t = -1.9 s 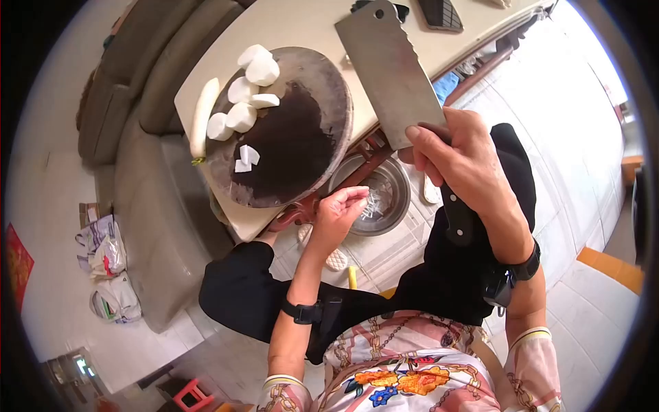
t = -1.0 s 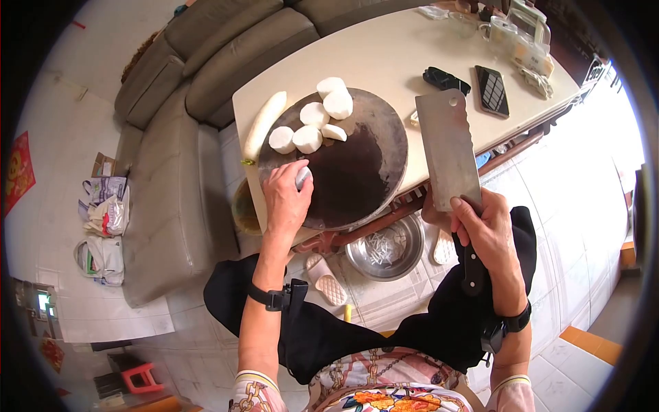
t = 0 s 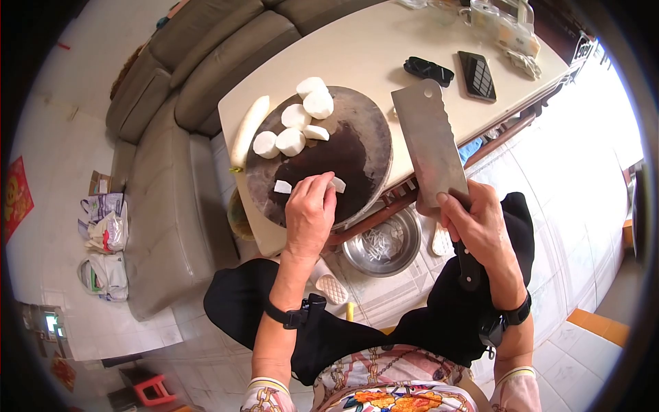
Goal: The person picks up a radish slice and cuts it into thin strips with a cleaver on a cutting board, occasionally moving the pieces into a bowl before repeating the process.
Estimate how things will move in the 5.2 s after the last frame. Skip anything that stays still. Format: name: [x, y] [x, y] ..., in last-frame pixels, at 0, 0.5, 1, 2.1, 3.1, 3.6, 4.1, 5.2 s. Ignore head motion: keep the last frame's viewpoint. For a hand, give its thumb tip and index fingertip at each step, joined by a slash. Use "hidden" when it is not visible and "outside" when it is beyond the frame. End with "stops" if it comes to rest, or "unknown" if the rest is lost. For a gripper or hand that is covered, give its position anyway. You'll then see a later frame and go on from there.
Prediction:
steel cleaver: [432, 154] [432, 154] [432, 154] [432, 157] [427, 159] [426, 161] [376, 166] [316, 176]
thin radish slice: [314, 193] [330, 198] [332, 199] [332, 194] [332, 194] [332, 194] hidden hidden
thin radish slice: [282, 186] [282, 186] [282, 186] [283, 187] [326, 207] [328, 206] hidden hidden
left hand: [330, 189]/[331, 176] [325, 194]/[325, 188] [329, 205]/[325, 195] [284, 188]/[276, 176] [333, 209]/[323, 199] [335, 211]/[327, 201] [336, 193]/[332, 182] [341, 199]/[339, 190]
right hand: [440, 193]/[447, 214] [438, 194]/[446, 214] [439, 195]/[447, 213] [442, 199]/[447, 209] [439, 203]/[455, 213] [438, 206]/[457, 216] [418, 215]/[428, 216] [369, 210]/[370, 203]

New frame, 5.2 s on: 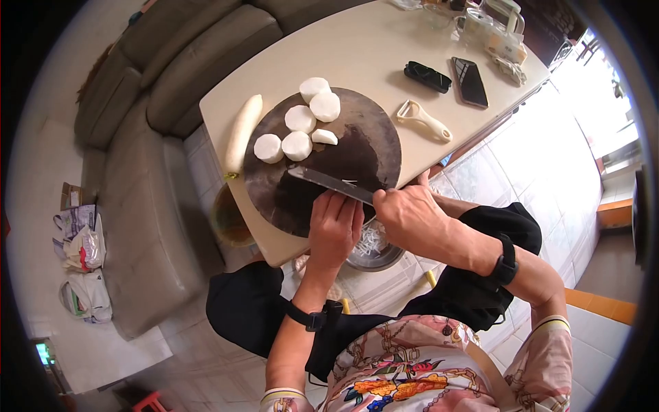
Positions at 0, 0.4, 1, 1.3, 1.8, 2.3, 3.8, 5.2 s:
right hand: [391, 217]/[391, 210] [376, 216]/[376, 210] [380, 219]/[381, 212] [391, 219]/[395, 213] [382, 214]/[381, 207] [380, 217]/[379, 210] [397, 221]/[399, 215] [383, 218]/[383, 208]

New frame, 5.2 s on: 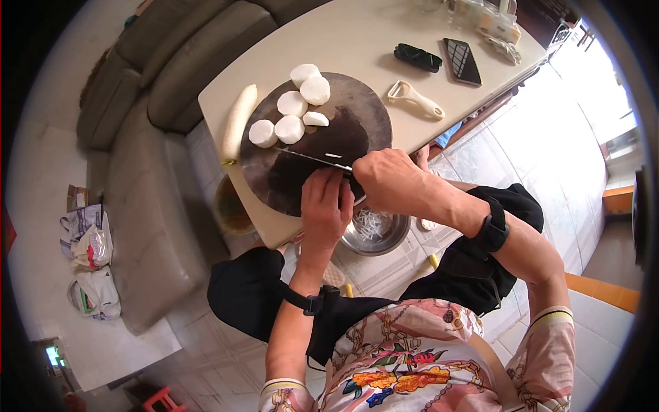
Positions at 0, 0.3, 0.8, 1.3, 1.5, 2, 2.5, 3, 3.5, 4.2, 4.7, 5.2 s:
steel cleaver: [324, 162] [330, 154] [333, 163] [329, 155] [330, 165] [328, 177] [329, 180] [325, 181] [323, 178] [326, 184] [325, 180] [324, 175]
left hand: [345, 186]/[340, 173] [345, 185]/[340, 173] [343, 184]/[340, 174] [343, 183]/[340, 174] [343, 194]/[341, 184] stops
right hand: [374, 193]/[373, 184] [377, 195]/[385, 183] [389, 196]/[391, 189] [374, 192]/[380, 184] [384, 202]/[389, 197] [382, 211]/[383, 204] [385, 214]/[386, 209] [384, 214]/[383, 206] [380, 211]/[379, 201] [387, 216]/[384, 206] [383, 209]/[383, 203] [379, 206]/[379, 199]

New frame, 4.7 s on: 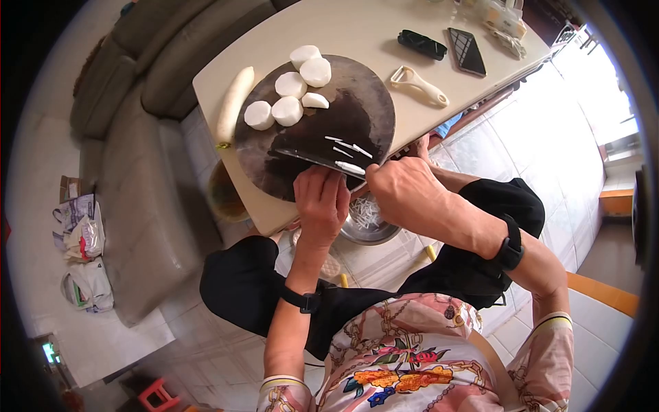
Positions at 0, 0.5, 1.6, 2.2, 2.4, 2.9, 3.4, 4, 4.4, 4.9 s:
steel cleaver: [325, 163] [324, 158] [330, 158] [335, 154] [329, 154] [322, 171] [315, 168] [318, 173] [309, 174] [317, 180]
left hand: [342, 180]/[340, 170] [341, 182]/[339, 171] [339, 182]/[338, 169] [340, 181]/[338, 169] [341, 182]/[338, 170] [339, 185]/[336, 177] [340, 190]/[339, 181] [342, 197]/[339, 186] stops
right hand: [387, 195]/[386, 189] [382, 192]/[382, 185] [385, 196]/[390, 191] [385, 195]/[392, 191] [377, 195]/[384, 190] [382, 205]/[382, 194] [373, 200]/[370, 189] [376, 204]/[375, 195] [367, 205]/[364, 195] [375, 210]/[375, 201]

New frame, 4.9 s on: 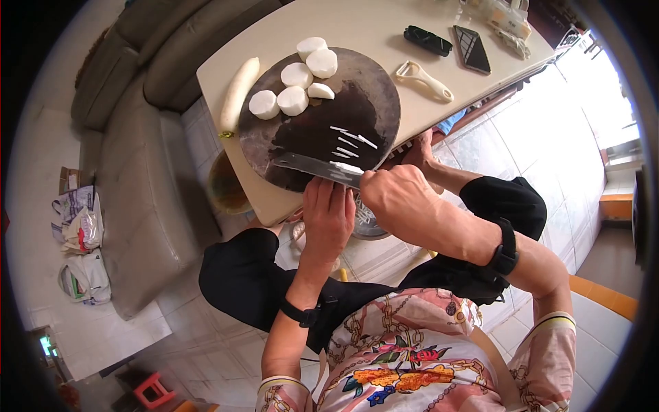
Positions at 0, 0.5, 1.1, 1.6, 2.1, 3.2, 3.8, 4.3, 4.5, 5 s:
steel cleaver: [322, 169] [327, 173] [329, 174] [322, 170] [317, 165] [332, 174] [331, 174] [323, 163] [347, 142] [364, 144]
bunch of thin radish strips: [347, 152] [347, 152] [347, 152] [347, 152] [347, 152] [347, 152] [347, 152] [347, 152] [338, 158] [346, 185]
left hand: [347, 193]/[343, 177] [346, 195]/[342, 179] [346, 198]/[341, 182] [346, 198]/[342, 179] [345, 199]/[342, 178] [343, 201]/[341, 178] [342, 203]/[342, 177] [344, 204]/[341, 179] [327, 185]/[317, 166] [321, 172]/[337, 159]
right hand: [379, 200]/[380, 190] [390, 208]/[389, 201] [391, 210]/[390, 204] [384, 206]/[384, 202] [374, 199]/[374, 197] [396, 200]/[396, 197] [397, 196]/[394, 190] [381, 194]/[380, 184] [387, 178]/[399, 184] [396, 188]/[401, 200]

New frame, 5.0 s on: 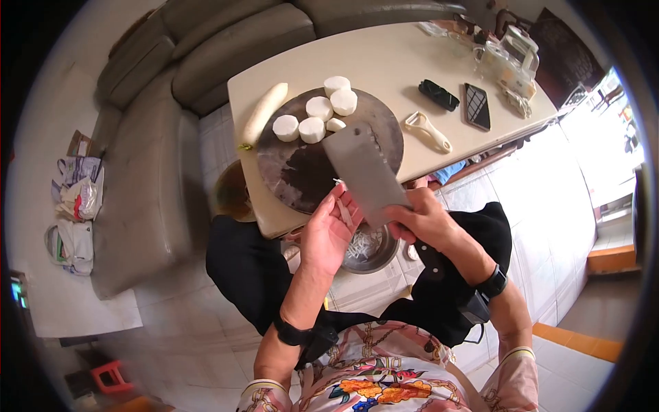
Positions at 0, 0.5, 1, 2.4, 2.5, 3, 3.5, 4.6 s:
steel cleaver: [368, 177] [363, 181] [380, 227] [437, 226] [436, 227] [433, 225] [424, 226] [423, 226]
bunch of thin radish strips: [345, 211] [343, 237] [344, 233] [356, 240] [357, 242] [376, 240] hidden hidden
half-round radish chunk: [336, 125] [336, 125] [336, 125] [336, 125] [336, 125] [336, 125] [336, 125] [339, 179]
left hand: [326, 196]/[341, 187] [328, 219]/[338, 217] [323, 216]/[335, 216] [354, 235]/[352, 232] [354, 239]/[351, 234] [370, 233]/[368, 234] [357, 170]/[359, 164] [349, 186]/[343, 167]
right hand: [389, 218]/[392, 230] [399, 205]/[411, 203] [418, 251]/[424, 251] [439, 250]/[437, 265] [438, 252]/[437, 266] [432, 255]/[431, 262] [423, 255]/[422, 271] [422, 254]/[419, 271]

